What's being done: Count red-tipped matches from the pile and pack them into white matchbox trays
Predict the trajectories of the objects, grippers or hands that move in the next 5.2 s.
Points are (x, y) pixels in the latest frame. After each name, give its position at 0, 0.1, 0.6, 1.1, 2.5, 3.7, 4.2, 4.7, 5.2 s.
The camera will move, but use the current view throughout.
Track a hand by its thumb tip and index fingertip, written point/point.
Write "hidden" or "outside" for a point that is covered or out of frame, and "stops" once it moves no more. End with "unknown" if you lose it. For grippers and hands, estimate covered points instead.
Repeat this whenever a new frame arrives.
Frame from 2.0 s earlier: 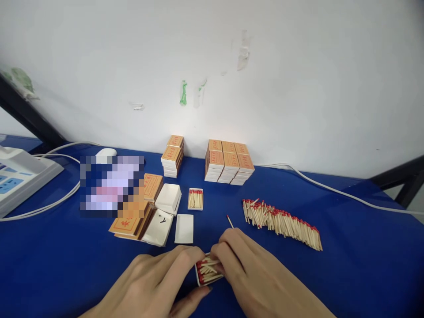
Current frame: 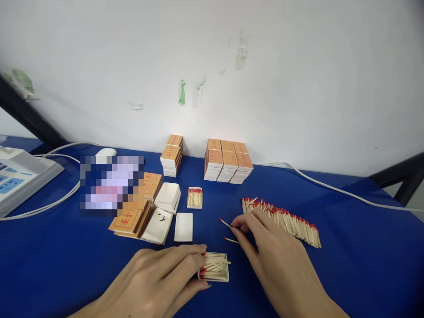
white matchbox tray filled with matches: (214, 267) (214, 267) (213, 265) (212, 263) (212, 262) (212, 261) (213, 260) (220, 249) (221, 245)
red-tipped match: (225, 223) (229, 223) (229, 237) (228, 230) hidden hidden hidden hidden hidden
red-tipped match: (231, 240) (231, 240) (230, 239) (228, 231) hidden hidden hidden hidden hidden
left hand: (203, 279)/(212, 264) (203, 280)/(211, 265) (205, 280)/(210, 261) (208, 282)/(209, 243) (211, 271)/(210, 234) (205, 276)/(208, 241) (201, 271)/(209, 234) (191, 272)/(202, 234) (190, 269)/(201, 235)
right hand: (240, 225)/(236, 230) (243, 224)/(240, 230) (238, 234)/(239, 241) (241, 230)/(237, 238) (226, 251)/(228, 260) (226, 266)/(229, 275) (222, 270)/(215, 249) (229, 257)/(220, 237) (228, 252)/(221, 237)

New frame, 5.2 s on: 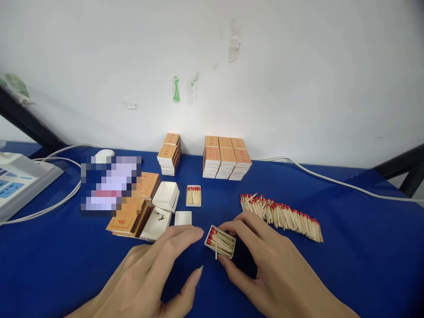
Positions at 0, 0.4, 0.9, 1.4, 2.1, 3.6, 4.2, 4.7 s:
white matchbox tray filled with matches: (220, 242) (218, 244) (212, 244) (213, 248) (211, 248) (209, 196) stops
empty white matchbox tray: (183, 219) (183, 219) (183, 219) (183, 219) (183, 219) (183, 219) (180, 228) (204, 251)
left hand: (189, 267)/(198, 233) (195, 267)/(207, 259) (196, 262)/(206, 244) (195, 270)/(209, 250) (206, 285)/(222, 255) (183, 274)/(195, 264) (171, 273)/(190, 255) (194, 288)/(218, 277)
right hand: (228, 249)/(220, 234) (221, 264)/(216, 226) (220, 259)/(212, 226) (219, 260)/(213, 237) (221, 265)/(214, 243) (214, 205)/(211, 191) (223, 200)/(220, 182) (236, 212)/(249, 223)

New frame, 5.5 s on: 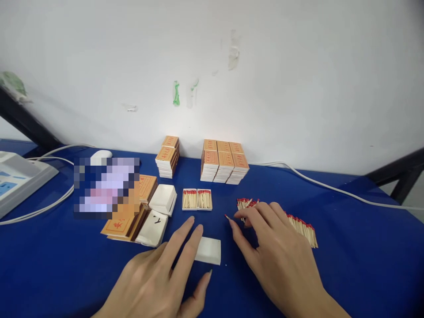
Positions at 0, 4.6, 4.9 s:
left hand: (201, 265)/(201, 229) (229, 243)/(233, 287) (234, 307)/outside
right hand: (237, 217)/(240, 223) (264, 283)/(233, 232) (271, 202)/(259, 184)

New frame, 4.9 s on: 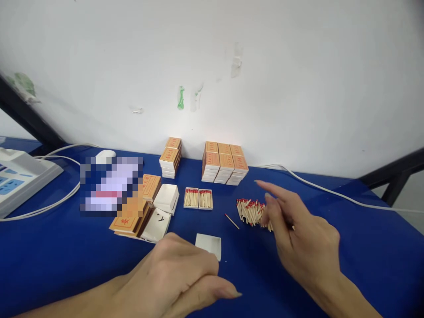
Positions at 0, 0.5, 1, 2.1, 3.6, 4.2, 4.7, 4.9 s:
empty white matchbox tray: (209, 246) (209, 246) (209, 246) (209, 253) stops
left hand: (236, 290)/(199, 311) (211, 281)/(193, 295) (206, 262)/(221, 245) (210, 264)/(226, 253) (210, 266)/(225, 253) (210, 262)/(226, 248) (209, 261)/(225, 248) (206, 261)/(224, 249)
right hand: (269, 201)/(258, 184) (251, 208)/(247, 205) (237, 219)/(238, 224) (243, 207)/(246, 207) (236, 213)/(244, 223) stops

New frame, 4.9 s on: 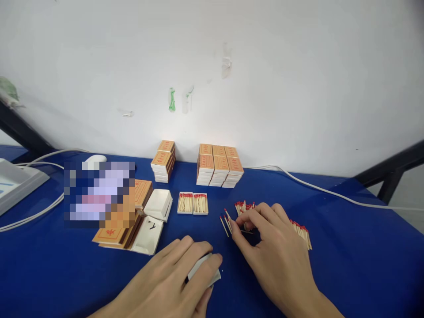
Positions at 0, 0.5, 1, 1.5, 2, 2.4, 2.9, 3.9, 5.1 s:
red-tipped match: hidden hidden hidden hidden hidden hidden hidden (218, 209) (233, 212)
right hand: (234, 217)/(242, 231) (232, 224)/(239, 236) (231, 222)/(240, 231) (225, 223)/(237, 235) (227, 239)/(241, 231) (225, 230)/(240, 232) (244, 226)/(244, 231) (243, 218)/(241, 226) (239, 215)/(233, 212)

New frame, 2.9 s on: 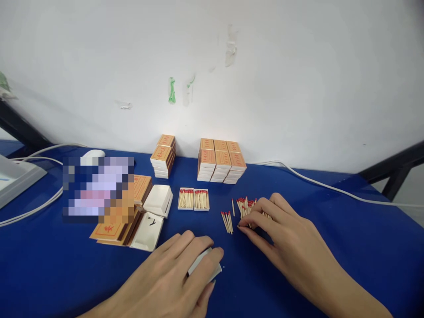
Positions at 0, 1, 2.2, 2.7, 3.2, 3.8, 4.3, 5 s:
red-tipped match: hidden (220, 205) (236, 208) (239, 212) (236, 216) (232, 220) (233, 221) hidden
left hand: (205, 269)/(222, 250) (206, 271)/(223, 253) (206, 265)/(221, 250) (215, 277)/(221, 253) (223, 290)/(222, 253) (223, 289)/(222, 254) (224, 290)/(223, 255) (221, 284)/(223, 252)
right hand: (247, 222)/(247, 227) (245, 214)/(244, 222) (241, 211)/(235, 208) (246, 213)/(241, 217) (244, 216)/(238, 221) (241, 217)/(232, 223) (243, 216)/(232, 220) (239, 203)/(242, 213)

